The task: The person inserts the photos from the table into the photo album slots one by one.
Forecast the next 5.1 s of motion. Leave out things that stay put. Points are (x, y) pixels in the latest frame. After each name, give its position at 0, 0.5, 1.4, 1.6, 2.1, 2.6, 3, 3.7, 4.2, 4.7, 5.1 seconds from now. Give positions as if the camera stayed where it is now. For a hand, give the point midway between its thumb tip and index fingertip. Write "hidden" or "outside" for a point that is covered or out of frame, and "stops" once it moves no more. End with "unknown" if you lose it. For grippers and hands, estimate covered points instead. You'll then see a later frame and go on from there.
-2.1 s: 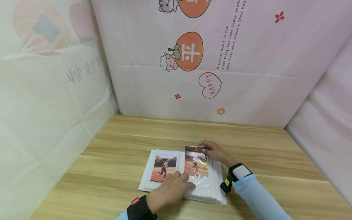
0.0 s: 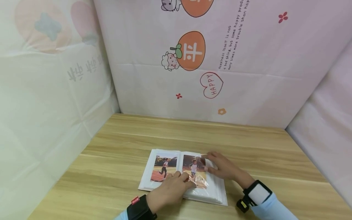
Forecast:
left hand: (192, 190) (192, 189) (188, 174) (180, 163) (163, 149) (162, 152) (162, 151) (158, 148) (154, 152) (149, 165) (149, 164)
right hand: (207, 162) (211, 177) stops

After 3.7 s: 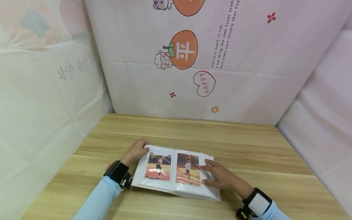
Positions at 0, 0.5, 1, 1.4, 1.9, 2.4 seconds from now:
left hand: (152, 147) (148, 150) (143, 163) (143, 162) (151, 162) unknown

